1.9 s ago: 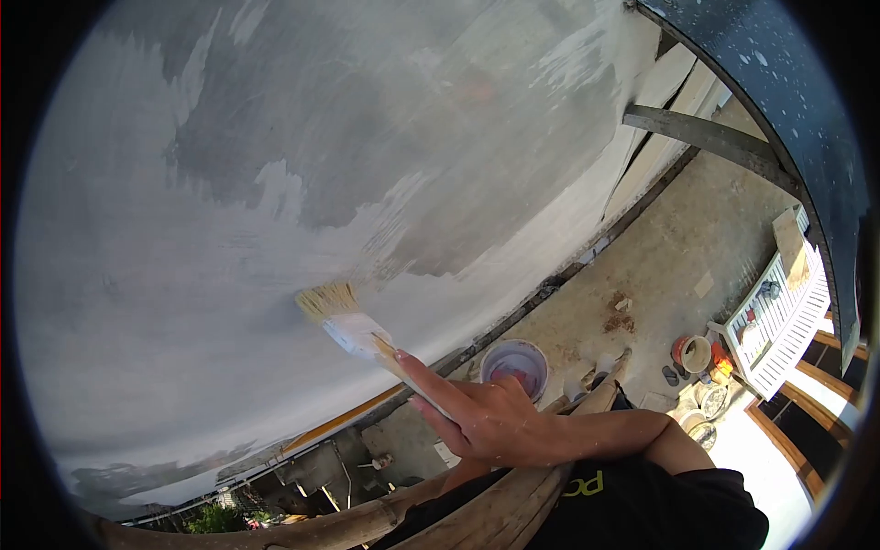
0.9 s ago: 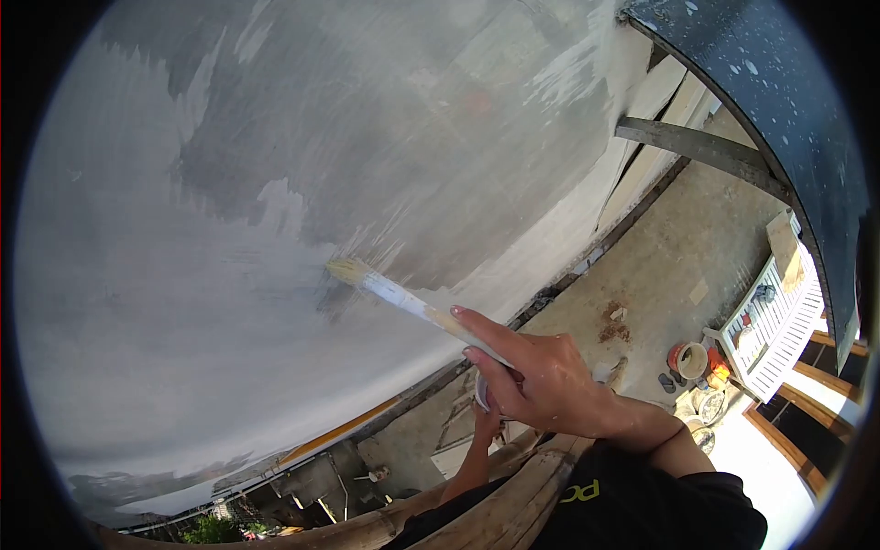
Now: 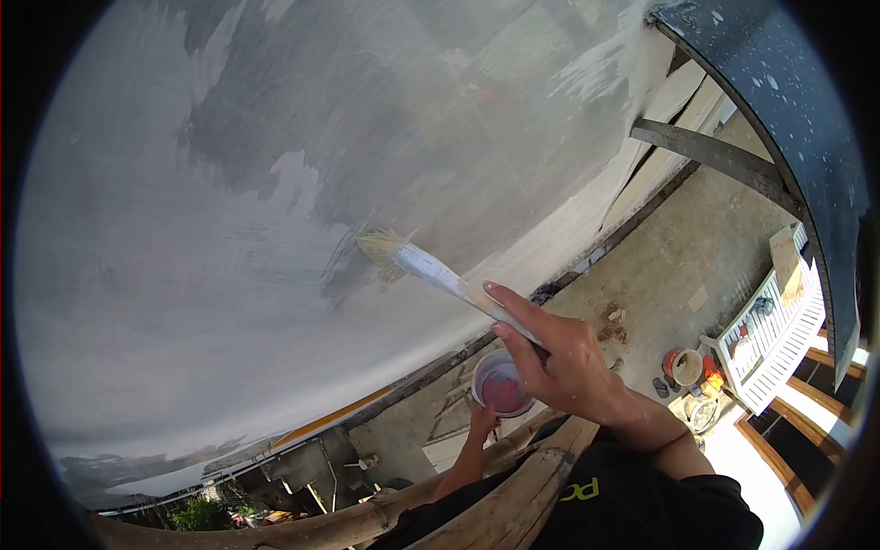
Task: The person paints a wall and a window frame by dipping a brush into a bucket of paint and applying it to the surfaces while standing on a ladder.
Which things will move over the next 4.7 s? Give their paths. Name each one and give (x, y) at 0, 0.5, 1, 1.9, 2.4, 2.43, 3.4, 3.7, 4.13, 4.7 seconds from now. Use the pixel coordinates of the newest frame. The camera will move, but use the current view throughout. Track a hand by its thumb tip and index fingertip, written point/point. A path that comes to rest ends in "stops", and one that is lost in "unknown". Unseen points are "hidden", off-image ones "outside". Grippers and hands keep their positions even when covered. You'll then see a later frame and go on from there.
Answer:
wide paintbrush with wooden handle: (451, 282) (424, 310) (576, 211) (683, 130) (626, 184) (624, 188) (646, 169) (706, 115) (631, 174) (599, 192)
right hand: (503, 333)/(496, 283) (455, 374)/(456, 317) (600, 264)/(602, 225) (695, 168)/(694, 152) (644, 223)/(646, 194) (645, 226)/(646, 199) (671, 202)/(669, 179) (708, 148)/(710, 135) (662, 218)/(664, 184) (632, 245)/(631, 207)

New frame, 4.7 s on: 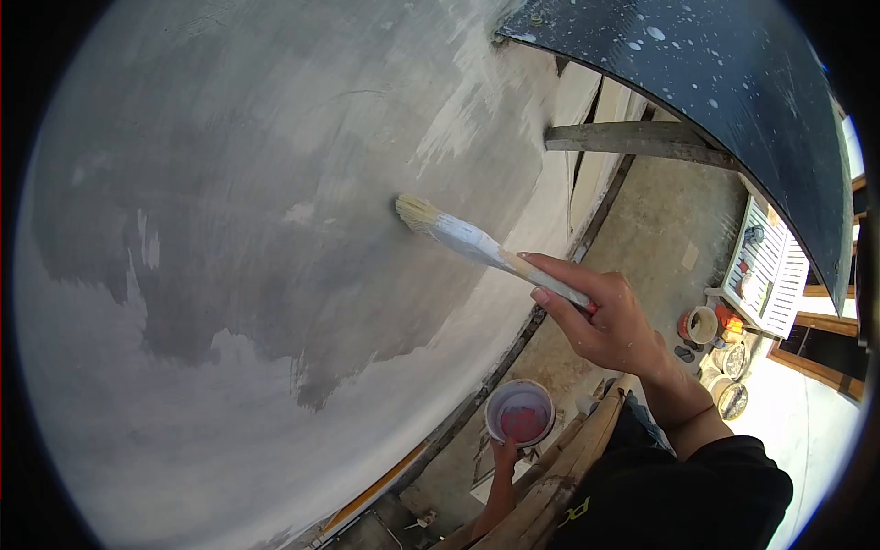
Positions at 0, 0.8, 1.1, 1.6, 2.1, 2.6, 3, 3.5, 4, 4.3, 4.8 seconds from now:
wide paintbrush with wooden handle: (492, 253) (606, 363) (608, 367) (602, 366) (560, 362) (539, 360) (543, 357) (551, 376) (544, 379) (548, 389) (547, 388)
small paint bucket with pale interior and red bottom: (520, 412) (544, 365) (538, 349) (535, 348) (533, 359) (519, 366) (522, 365) (521, 367) (524, 372) stops
left hand: (511, 436)/(496, 429) (526, 384)/(505, 370) (520, 367)/(498, 351) (517, 367)/(495, 349) (519, 379)/(501, 359) (513, 390)/(493, 368) stops
right hand: (541, 291)/(531, 253) (610, 392)/(604, 390) (613, 396)/(601, 392) (612, 393)/(597, 394) (574, 374)/(572, 361) (557, 370)/(548, 363) (550, 360)/(545, 354) (555, 380)/(556, 370) (553, 387)/(553, 375) stops

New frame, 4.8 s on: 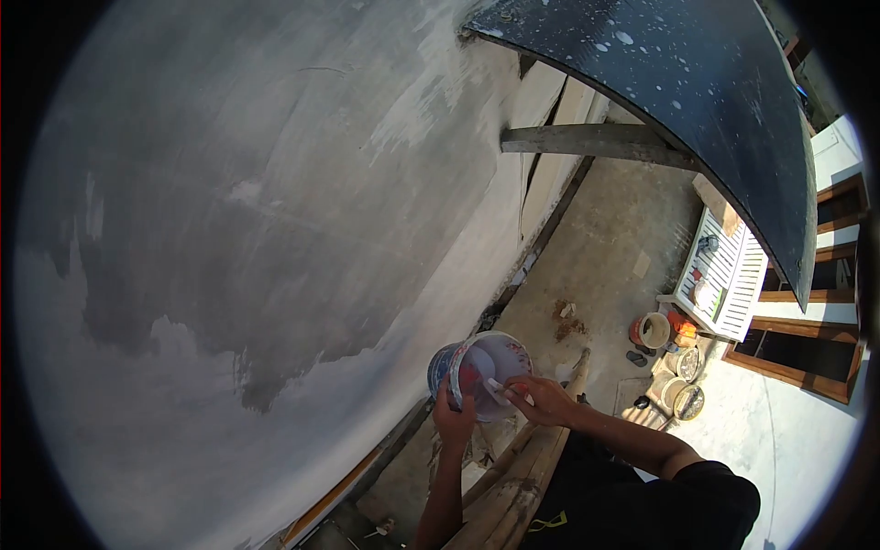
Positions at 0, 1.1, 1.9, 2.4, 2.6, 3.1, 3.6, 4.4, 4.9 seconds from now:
wide paintbrush with wooden handle: (499, 390) (508, 386) (558, 184) (530, 137) (544, 134) (548, 125) (532, 134) (528, 204) (527, 167)
small paint bucket with pale interior and red bottom: (478, 375) (481, 379) (481, 380) (475, 402) stops
left hand: (467, 397)/(447, 375) (470, 400)/(449, 377) (461, 401)/(442, 387) (460, 420)/(439, 408) stops
right hand: (509, 394)/(510, 383) (519, 385)/(519, 381) (563, 208)/(576, 198) (532, 142)/(543, 137) (547, 140)/(558, 137) (546, 135)/(555, 129) (533, 141)/(542, 137) (530, 218)/(538, 212) (533, 194)/(540, 183)

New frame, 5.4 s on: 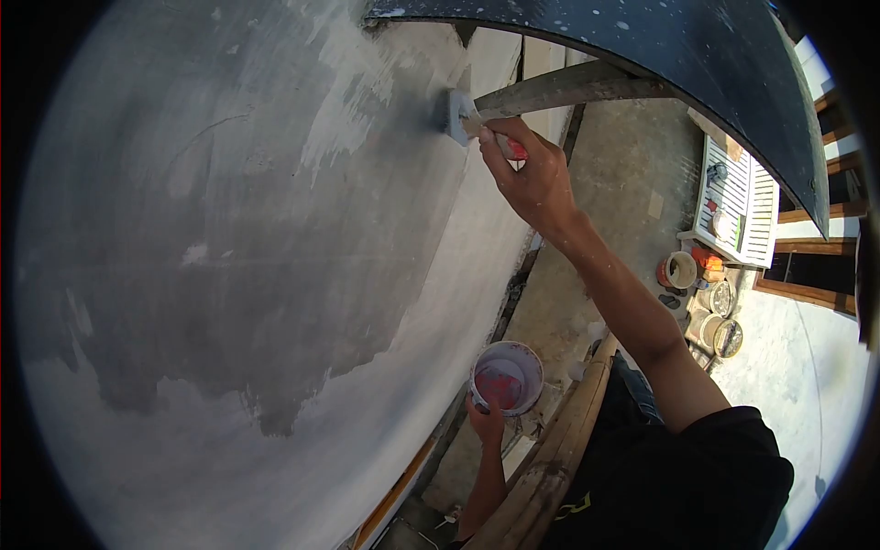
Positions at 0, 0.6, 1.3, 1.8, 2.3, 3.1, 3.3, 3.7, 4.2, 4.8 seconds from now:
wide paintbrush with wooden handle: (476, 125) (466, 103) (459, 115) (481, 65) (496, 69) (433, 117) (477, 66) (368, 279) (501, 75) (468, 177)
right hand: (483, 140)/(490, 129) (474, 138)/(478, 118) (476, 158)/(479, 117) (483, 104)/(490, 69) (503, 119)/(509, 82) (502, 116)/(476, 101) (510, 109)/(510, 79) (428, 303)/(406, 258) (524, 105)/(520, 87) (506, 187)/(494, 170)

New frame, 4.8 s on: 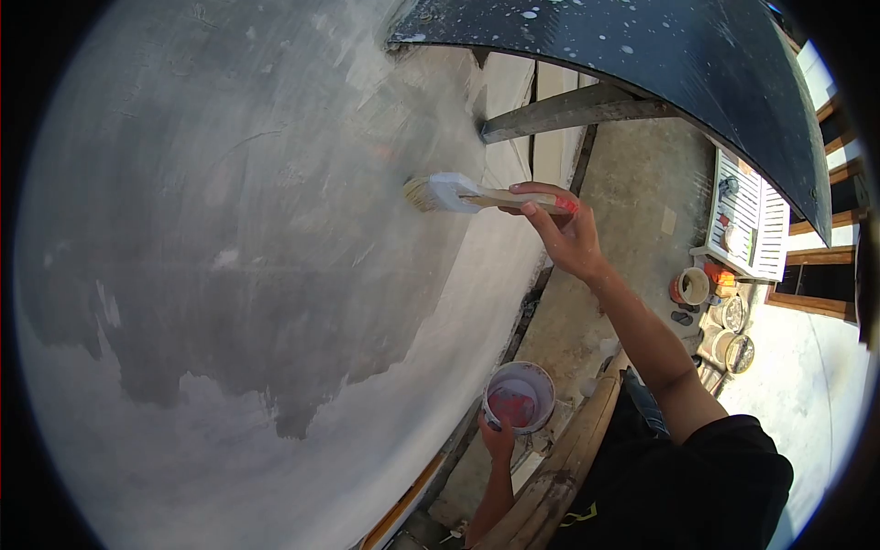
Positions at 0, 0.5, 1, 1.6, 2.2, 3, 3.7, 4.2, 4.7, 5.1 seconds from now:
wide paintbrush with wooden handle: (484, 197) (475, 235) (501, 126) (502, 124) (442, 260) (382, 245) (345, 396) outside (324, 197) outside
right hand: (520, 206)/(509, 190) (515, 242)/(507, 218) (514, 154)/(516, 137) (509, 155)/(512, 141) (488, 278)/(481, 254) (443, 258)/(425, 228) (400, 396)/(377, 381) (486, 20)/outside (425, 189)/(405, 145) outside

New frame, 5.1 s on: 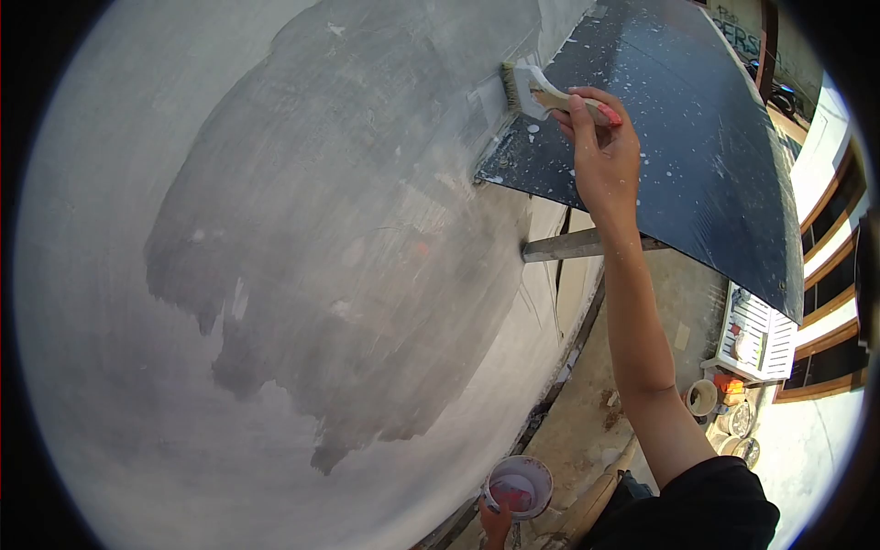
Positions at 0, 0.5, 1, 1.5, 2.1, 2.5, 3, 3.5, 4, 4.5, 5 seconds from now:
wide paintbrush with wooden handle: (553, 99) (503, 188) (373, 451) (480, 283) (422, 421) (552, 227) (456, 399) (517, 303) (492, 365) (516, 334) (547, 289)
small paint bucket with pale interior and red bottom: (518, 487) (520, 486) (502, 499) (521, 488) (522, 499) (519, 491) stops
right hand: (576, 103)/(569, 96) (566, 206)/(559, 179) (410, 498)/(410, 477) (525, 328)/(529, 299) (455, 445)/(450, 428) (564, 267)/(568, 254) (488, 420)/(484, 406) (529, 340)/(538, 329) (517, 379)/(517, 364) (530, 364)/(531, 343) (565, 307)/(561, 295)

